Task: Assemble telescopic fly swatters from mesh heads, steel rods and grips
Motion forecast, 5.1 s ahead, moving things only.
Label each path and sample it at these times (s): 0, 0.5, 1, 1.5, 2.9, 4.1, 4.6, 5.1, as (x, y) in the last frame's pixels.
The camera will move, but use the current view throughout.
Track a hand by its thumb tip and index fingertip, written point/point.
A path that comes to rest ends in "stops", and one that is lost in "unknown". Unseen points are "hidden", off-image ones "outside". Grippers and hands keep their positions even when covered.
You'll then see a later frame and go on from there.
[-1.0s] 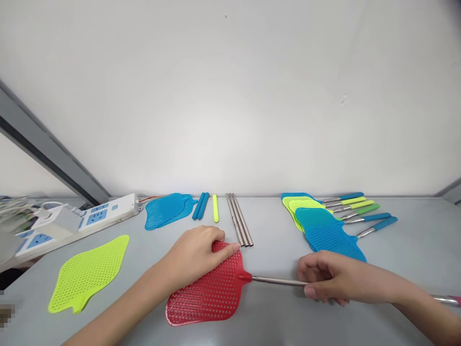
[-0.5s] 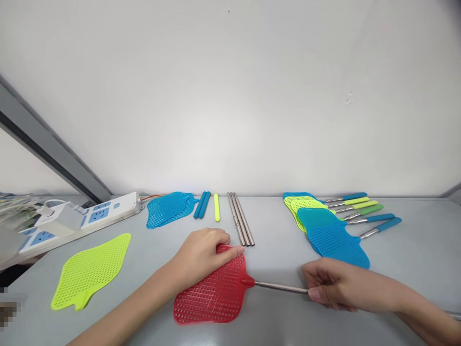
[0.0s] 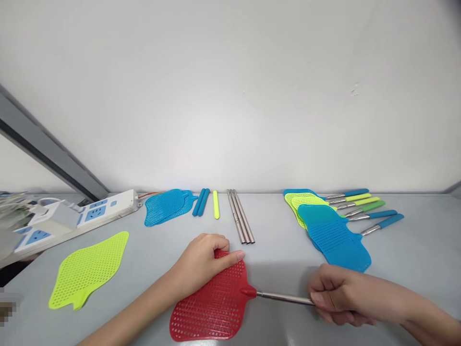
red telescopic fly swatter: (288, 298) (295, 313) (298, 318) (297, 315) (285, 294) (288, 278) (288, 277) (287, 265)
left hand: (242, 252)/(214, 262) (250, 261)/(219, 271) (253, 264)/(223, 274) (252, 263)/(225, 275) (261, 292)/(255, 300) (252, 280)/(238, 292) (250, 279)/(239, 292) (247, 274)/(235, 285)
right hand: (314, 303)/(330, 323) (309, 312)/(337, 340) (309, 318)/(332, 344) (302, 310)/outside (299, 288)/(301, 309) (316, 278)/(332, 297) (325, 281)/(335, 292) (342, 262)/(354, 270)

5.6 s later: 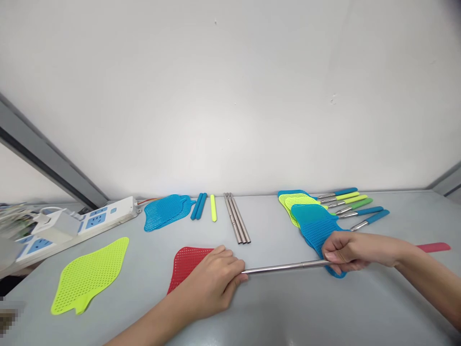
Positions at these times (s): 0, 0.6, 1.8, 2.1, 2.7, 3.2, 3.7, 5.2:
red telescopic fly swatter: (281, 267) (278, 273) (266, 284) (268, 288) (271, 293) (272, 295) (277, 312) (271, 280)
left hand: (243, 275)/(233, 288) (239, 275)/(231, 286) (252, 290)/(256, 292) (257, 291)/(251, 303) (263, 295)/(254, 306) (260, 298)/(257, 303) (278, 312)/(258, 312) (251, 281)/(243, 303)
right hand: (326, 259)/(343, 275) (322, 268)/(342, 282) (288, 280)/(297, 300) (289, 285)/(297, 302) (283, 296)/(293, 311) (283, 294)/(290, 316) (288, 308)/(303, 333) (299, 279)/(313, 295)

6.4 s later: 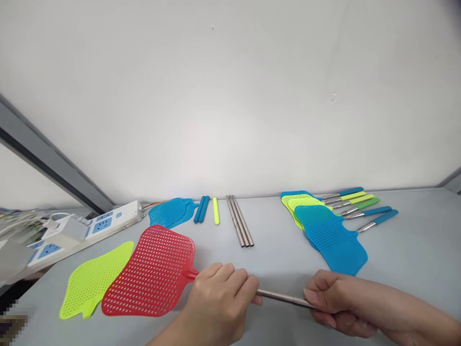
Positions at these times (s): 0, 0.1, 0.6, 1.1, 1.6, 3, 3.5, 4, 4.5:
red telescopic fly swatter: (277, 296) (277, 297) (280, 306) (281, 304) (272, 259) (275, 245) (281, 264) (293, 290) (290, 307)
left hand: (252, 284)/(246, 295) (252, 287)/(247, 300) (267, 300)/(255, 312) (272, 300)/(260, 309) (241, 258)/(231, 269) (235, 245)/(219, 256) (255, 266)/(237, 273) (274, 293)/(256, 297) (284, 307)/(259, 310)
right hand: (305, 297)/(324, 315) (306, 299)/(323, 316) (295, 306)/(320, 333) (289, 295)/(305, 334) (313, 266)/(323, 276) (351, 245)/(354, 254) (333, 273)/(342, 285) (330, 307)/(349, 325) (330, 336)/(347, 337)

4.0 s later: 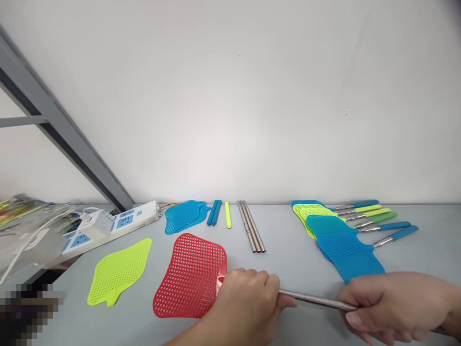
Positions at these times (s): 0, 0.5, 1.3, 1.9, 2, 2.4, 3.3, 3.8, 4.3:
red telescopic fly swatter: (306, 298) (304, 315) (311, 334) (306, 327) (304, 319) (302, 310) stops
left hand: (288, 299)/(270, 302) (297, 315)/(273, 314) (306, 343)/(281, 333) (305, 340)/(278, 328) (301, 331)/(277, 322) (287, 316)/(280, 318) (285, 314)/(289, 309) (292, 320)/(289, 312) (290, 320)/(287, 316)
right hand: (346, 320)/(367, 341) outside outside outside (325, 340)/outside (310, 315)/(320, 344) (310, 311)/(321, 344) (310, 310)/(321, 342) (310, 307)/(320, 341)

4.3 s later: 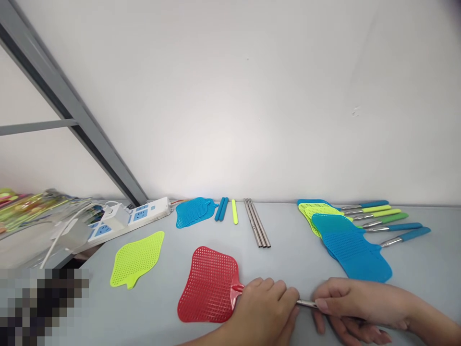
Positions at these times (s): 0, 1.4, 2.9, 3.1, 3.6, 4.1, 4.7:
red telescopic fly swatter: (307, 304) (306, 303) (305, 300) (303, 298) (301, 295) (304, 290) (304, 295)
left hand: (294, 310)/(290, 306) (293, 312)/(291, 312) (290, 302)/(285, 304) (287, 298)/(282, 303) (285, 296)/(278, 294) (282, 289)/(269, 290) (280, 295)/(265, 301)
right hand: (313, 298)/(323, 331) (313, 297)/(321, 332) (315, 298)/(318, 325) (314, 295)/(318, 324) (315, 295)/(317, 323) (322, 293)/(335, 321) (320, 301)/(331, 324)

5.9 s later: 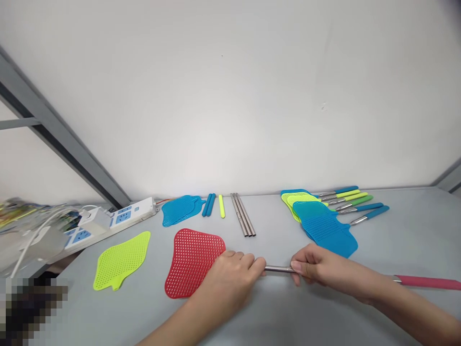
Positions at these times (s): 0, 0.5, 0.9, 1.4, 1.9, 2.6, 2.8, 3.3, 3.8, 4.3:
red telescopic fly swatter: (281, 269) (284, 281) (288, 293) (282, 284) (283, 274) (279, 273) (280, 272) (280, 270) (283, 278) (289, 294)
left hand: (252, 272)/(256, 277) (252, 280)/(260, 286) (267, 296)/(269, 296) (269, 289)/(264, 296) (265, 281)/(256, 285) (254, 284)/(241, 288) (257, 286)/(242, 287) (258, 275)/(245, 286) (261, 283)/(252, 293) (275, 293)/(258, 303)
right hand: (288, 264)/(295, 285) (290, 277)/(306, 300) (301, 297)/(307, 306) (287, 286)/(297, 307) (294, 275)/(306, 293) (293, 275)/(308, 285) (294, 279)/(316, 281) (293, 271)/(308, 284) (296, 273)/(308, 286) (310, 299)/(325, 306)

